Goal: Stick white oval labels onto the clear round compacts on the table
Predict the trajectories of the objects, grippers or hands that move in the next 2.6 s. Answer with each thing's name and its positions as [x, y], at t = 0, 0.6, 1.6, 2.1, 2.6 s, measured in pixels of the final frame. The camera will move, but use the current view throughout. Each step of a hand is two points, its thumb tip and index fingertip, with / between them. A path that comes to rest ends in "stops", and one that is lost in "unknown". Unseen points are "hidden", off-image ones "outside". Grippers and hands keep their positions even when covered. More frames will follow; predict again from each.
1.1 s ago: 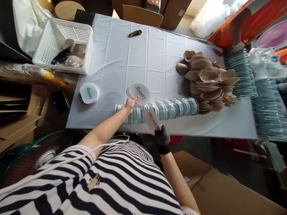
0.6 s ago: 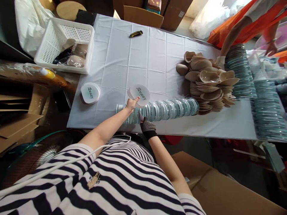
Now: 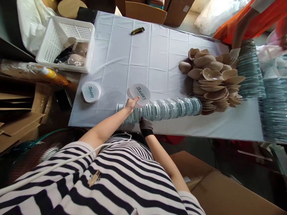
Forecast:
white oval label: hidden hidden [138, 121] [135, 115] hidden
left hand: [140, 96]/[138, 93] [145, 100]/[143, 99] [135, 96]/[133, 96] unknown
right hand: [141, 120]/[141, 121] [138, 116]/[137, 120] [139, 129]/[141, 127] [137, 120]/[137, 119] [140, 111]/[139, 111]

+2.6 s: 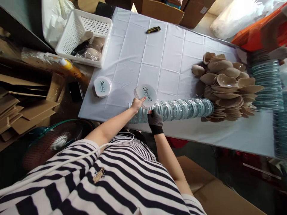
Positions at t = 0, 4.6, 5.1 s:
stack of white oval labels: [146, 95] [103, 86] [103, 86]
row of clear round compacts: [171, 110] [169, 109] [167, 70]
left hand: [147, 97]/[145, 95] [131, 96]/[126, 97] [127, 66]/[115, 62]
right hand: [149, 110]/[148, 110] [203, 120]/[199, 116] [193, 79]/[193, 77]

